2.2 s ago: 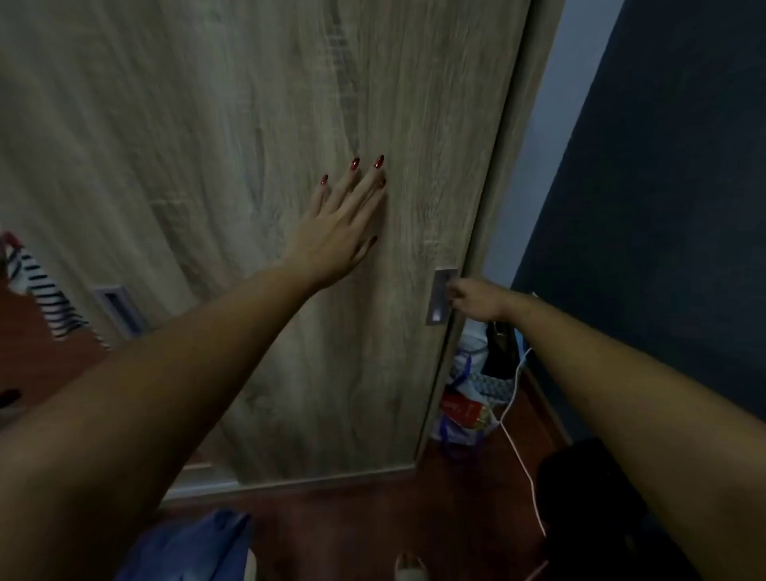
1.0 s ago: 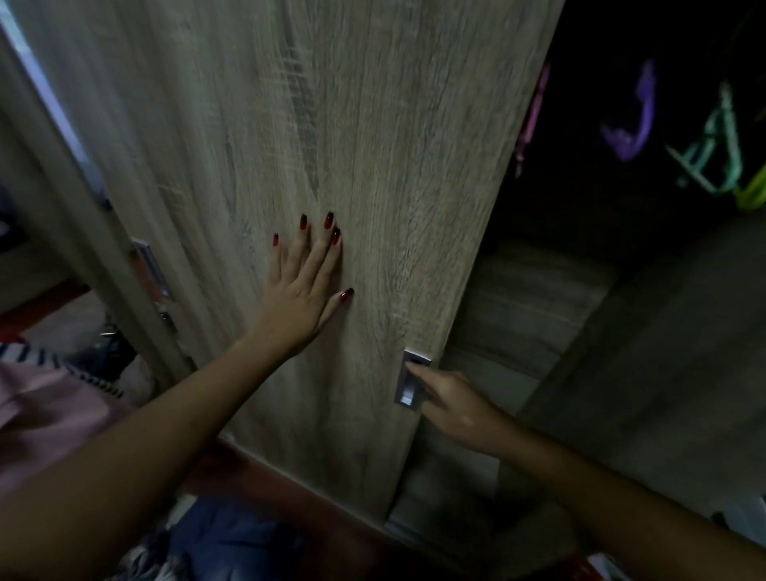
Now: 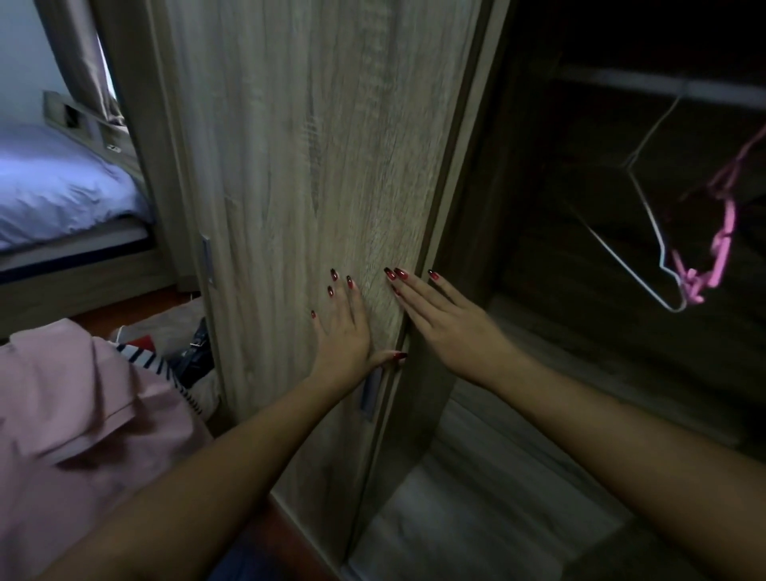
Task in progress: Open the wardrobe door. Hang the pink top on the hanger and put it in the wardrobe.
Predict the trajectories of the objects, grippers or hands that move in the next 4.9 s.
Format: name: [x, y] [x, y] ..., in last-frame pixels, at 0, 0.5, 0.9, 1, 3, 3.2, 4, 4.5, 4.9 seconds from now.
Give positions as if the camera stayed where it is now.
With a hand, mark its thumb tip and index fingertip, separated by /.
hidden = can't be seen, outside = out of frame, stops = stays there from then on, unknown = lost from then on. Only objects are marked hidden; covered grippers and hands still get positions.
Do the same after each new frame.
wooden sliding wardrobe door: [305, 216] [304, 226] [350, 130] stops
pink polo top: [84, 431] [84, 431] [84, 431] [84, 431] hidden hidden [639, 548] [591, 504] [579, 501]
left hand: [405, 353]/[353, 284] [383, 353]/[343, 287] [152, 375]/[145, 352] [51, 394]/[48, 376] unknown
right hand: [430, 326]/[401, 288] [410, 338]/[395, 301] [218, 358]/[220, 352] [158, 369]/[160, 368] unknown

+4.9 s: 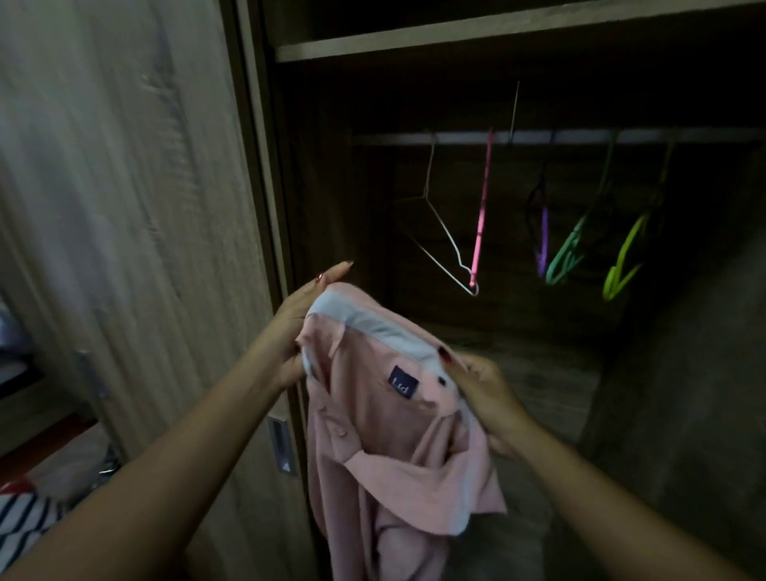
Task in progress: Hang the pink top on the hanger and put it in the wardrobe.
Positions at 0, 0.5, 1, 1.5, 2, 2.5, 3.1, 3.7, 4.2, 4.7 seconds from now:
pink polo top: [395, 461] [457, 479] [386, 426] [321, 398] [331, 408] [370, 422] [373, 420] [384, 439] [413, 459] [420, 452]
white wire hanger: [439, 240] [439, 240] [439, 240] [439, 232] [421, 273] [452, 228] [432, 240] [429, 362] [410, 360] [399, 333]
left hand: [332, 284]/[354, 275] [395, 382]/[404, 362] [352, 314]/[359, 315] [321, 260]/[323, 264] [311, 267]/[318, 273] [355, 272]/[363, 275] [352, 263]/[361, 267] [324, 284]/[319, 276] [361, 294]/[366, 298] [304, 333]/[310, 342]
right hand: [441, 351]/[427, 360] [431, 314]/[425, 340] [416, 280]/[424, 304] [453, 250]/[467, 231] [430, 278]/[430, 276] [506, 244]/[495, 257] [470, 254]/[458, 263] [456, 341]/[464, 360] [419, 331]/[424, 348] [430, 307]/[420, 316]

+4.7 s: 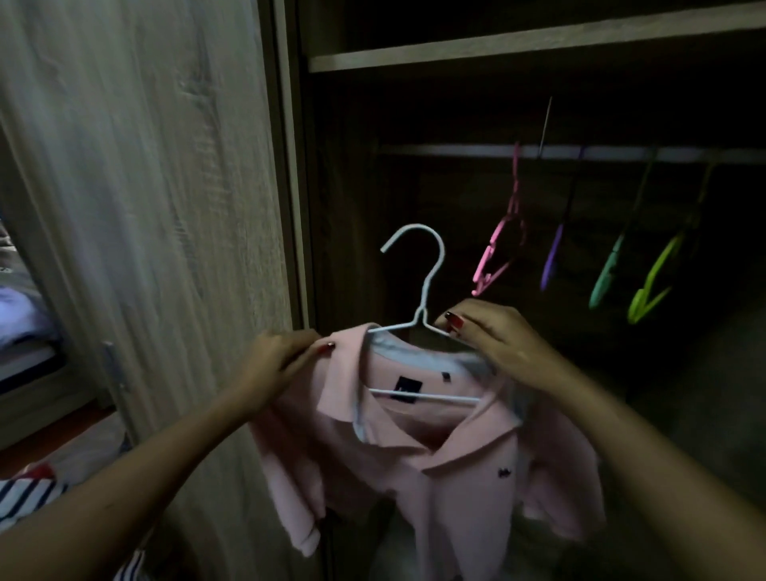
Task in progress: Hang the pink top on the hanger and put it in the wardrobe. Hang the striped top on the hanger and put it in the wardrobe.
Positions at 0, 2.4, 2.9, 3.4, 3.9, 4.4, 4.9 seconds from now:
pink polo top: [437, 473] [448, 367] [404, 347] [495, 288] stops
white wire hanger: [421, 347] [414, 196] [446, 187] [446, 193] stops
black and white striped top: [26, 497] [26, 497] [26, 497] [26, 497] outside outside outside
left hand: [324, 340]/[328, 349] [364, 264]/[382, 257] [311, 271]/[332, 265] [199, 297]/[225, 298] outside outside outside
right hand: [452, 321]/[442, 330] [446, 226]/[435, 216] [425, 239]/[427, 229] [257, 266]/[243, 250] outside outside outside

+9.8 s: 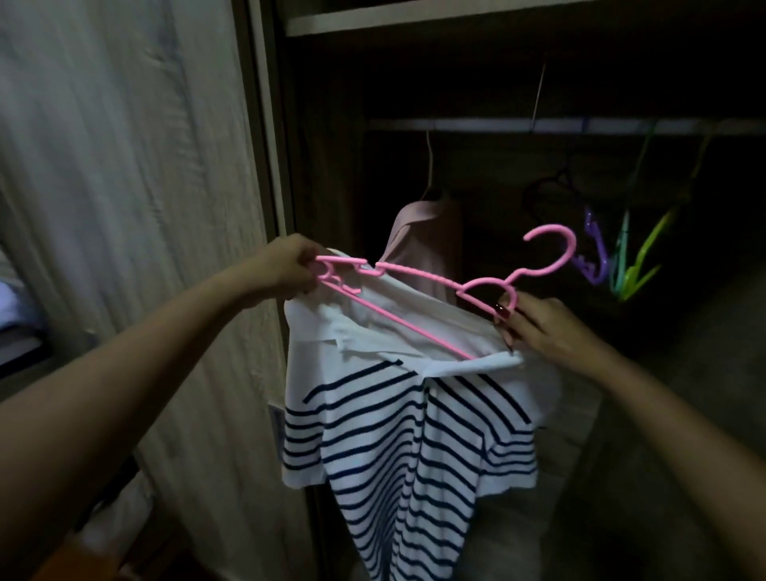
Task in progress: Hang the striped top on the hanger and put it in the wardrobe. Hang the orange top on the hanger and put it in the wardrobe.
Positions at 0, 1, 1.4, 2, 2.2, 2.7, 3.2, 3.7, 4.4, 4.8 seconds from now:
black and white striped top: [407, 419] [412, 448] [382, 455] [373, 429] [384, 423] [443, 434] [567, 326] [482, 345] hidden hidden
pink plastic hanger: [461, 305] [436, 316] [412, 336] [393, 296] [401, 283] [435, 290] [518, 154] [490, 162] hidden hidden
orange top: [72, 565] [72, 565] [72, 565] [72, 565] [72, 565] [72, 565] [72, 565] [72, 565] [72, 565] outside
left hand: [310, 281]/[334, 273] [371, 317]/[357, 327] [344, 332]/[341, 332] [319, 295]/[323, 296] [322, 275]/[331, 279] [356, 295]/[375, 282] [405, 253]/[407, 230] [362, 241]/[369, 222] [20, 377]/[47, 362] outside
right hand: [503, 308]/[501, 322] [470, 294]/[465, 301] [515, 325]/[520, 337] [471, 305]/[466, 304] [480, 289]/[481, 291] [521, 291]/[526, 305] [571, 156]/[562, 157] [477, 224]/[478, 213] [137, 344]/[117, 341] outside

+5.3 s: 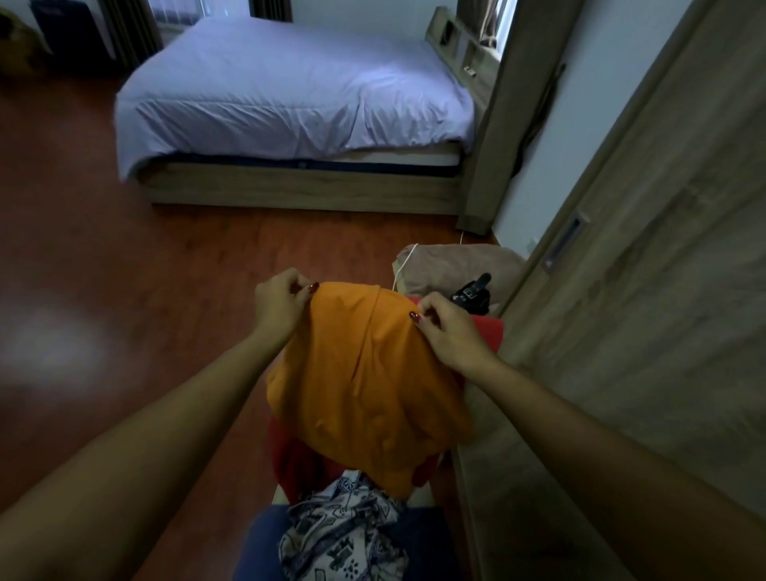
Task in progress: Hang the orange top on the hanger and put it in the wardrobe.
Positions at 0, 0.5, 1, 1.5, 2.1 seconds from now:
orange top: [365, 383] [376, 380] [363, 380] [368, 387] [370, 414]
left hand: [309, 284]/[307, 289] [327, 290]/[317, 288] [323, 289]/[317, 290] [319, 297]/[323, 292] [352, 324]/[362, 298]
right hand: [417, 312]/[417, 315] [433, 376]/[440, 385] [415, 416]/[420, 421] [441, 325]/[446, 317] [429, 335]/[435, 324]

